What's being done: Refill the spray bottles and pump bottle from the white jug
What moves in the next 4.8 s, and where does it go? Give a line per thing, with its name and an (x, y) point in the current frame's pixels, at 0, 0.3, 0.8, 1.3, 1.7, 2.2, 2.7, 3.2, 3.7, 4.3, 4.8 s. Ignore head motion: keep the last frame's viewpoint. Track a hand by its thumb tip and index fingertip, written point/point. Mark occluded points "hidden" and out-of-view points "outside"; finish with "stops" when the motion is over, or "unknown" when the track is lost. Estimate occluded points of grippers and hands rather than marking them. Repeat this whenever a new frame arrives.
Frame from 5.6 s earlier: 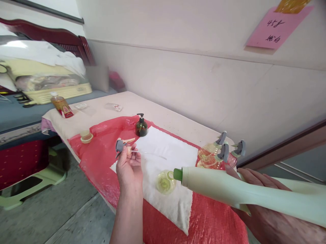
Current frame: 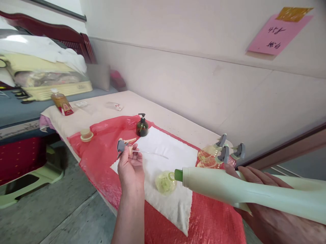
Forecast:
clear yellow spray bottle: (166, 182) (166, 182) (166, 182) (166, 182) (166, 182) (166, 182) (172, 187) (192, 186) (204, 186) (200, 185) (200, 186)
grey trigger spray head with tube: (123, 146) (123, 145) (124, 145) (126, 145) (125, 145) (136, 140) (141, 138) (176, 149) (187, 154) (180, 153) (182, 155)
white jug with green spout: hidden hidden hidden (234, 200) (192, 136) (186, 141) stops
left hand: (127, 146)/(130, 145) (127, 146)/(130, 144) (127, 146)/(131, 144) (129, 146)/(132, 145) (128, 146)/(132, 144) (140, 143)/(141, 143) (147, 144)/(148, 142) (183, 155)/(179, 151) (191, 160)/(190, 159) (187, 158)/(181, 156) (191, 161)/(182, 152)

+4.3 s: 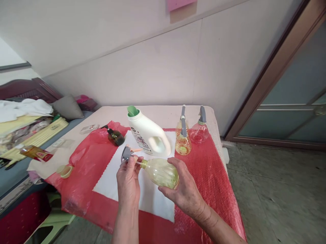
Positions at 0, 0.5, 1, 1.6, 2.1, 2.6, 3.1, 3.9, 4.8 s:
clear yellow spray bottle: (162, 173) (161, 174) (162, 174) (160, 182) (160, 175) (157, 183) (156, 178) (160, 185) (164, 184)
grey trigger spray head with tube: (128, 154) (131, 154) (136, 154) (137, 154) (134, 157) (132, 154) (129, 154) (132, 155) (137, 153)
left hand: (133, 156)/(135, 154) (137, 157)/(135, 150) (142, 157)/(145, 155) (140, 159)/(144, 157) (140, 158)/(138, 150) (136, 159)/(140, 156) (134, 157)/(142, 158) (137, 161)/(142, 160) (139, 161)/(150, 155)
right hand: (163, 185)/(168, 162) (162, 186)/(167, 163) (161, 186)/(169, 163) (164, 180)/(163, 172) (158, 186)/(165, 167) (164, 179)/(159, 171) (159, 190)/(160, 172) (166, 182)/(158, 173) (173, 167)/(152, 183)

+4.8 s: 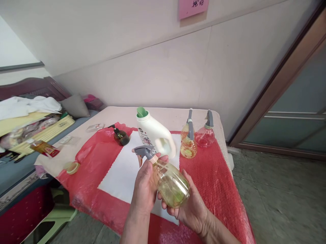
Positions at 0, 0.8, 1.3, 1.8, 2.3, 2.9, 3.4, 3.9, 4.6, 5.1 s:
clear yellow spray bottle: (172, 185) (166, 188) (168, 191) (169, 191) (168, 193) (168, 193) (168, 193) (166, 196) (165, 188) (169, 191)
grey trigger spray head with tube: (146, 152) (151, 154) (153, 148) (154, 147) (153, 149) (152, 149) (152, 149) (149, 153) (147, 154) (167, 167)
left hand: (148, 160)/(158, 155) (155, 163)/(161, 158) (149, 161)/(160, 156) (150, 162)/(160, 157) (150, 163)/(160, 157) (150, 163)/(159, 158) (151, 162)/(159, 159) (151, 162)/(159, 159) (153, 160)/(159, 161) (176, 178)/(174, 163)
right hand: (180, 169)/(159, 183) (170, 206)/(162, 164) (181, 202)/(163, 171) (184, 200)/(163, 172) (183, 203)/(162, 172) (183, 203)/(162, 173) (182, 204)/(162, 174) (180, 206)/(160, 174) (161, 205)/(163, 169) (169, 206)/(163, 173)

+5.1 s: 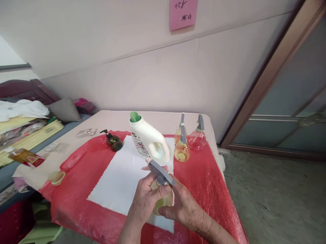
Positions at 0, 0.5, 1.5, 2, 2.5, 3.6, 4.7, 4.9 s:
clear yellow spray bottle: (163, 198) (206, 160) (200, 156) stops
grey trigger spray head with tube: (160, 173) (216, 148) (205, 140) stops
dark green pump bottle: (114, 142) (114, 142) (114, 142) (114, 142) hidden (150, 180) (146, 182) (148, 187)
left hand: (169, 184)/(167, 168) (164, 177)/(164, 168) (164, 176)/(165, 171) (123, 150)/(123, 151) unknown
right hand: (162, 213)/(157, 179) (200, 161)/(206, 151) (188, 165)/(196, 153) (168, 184)/(166, 173) unknown

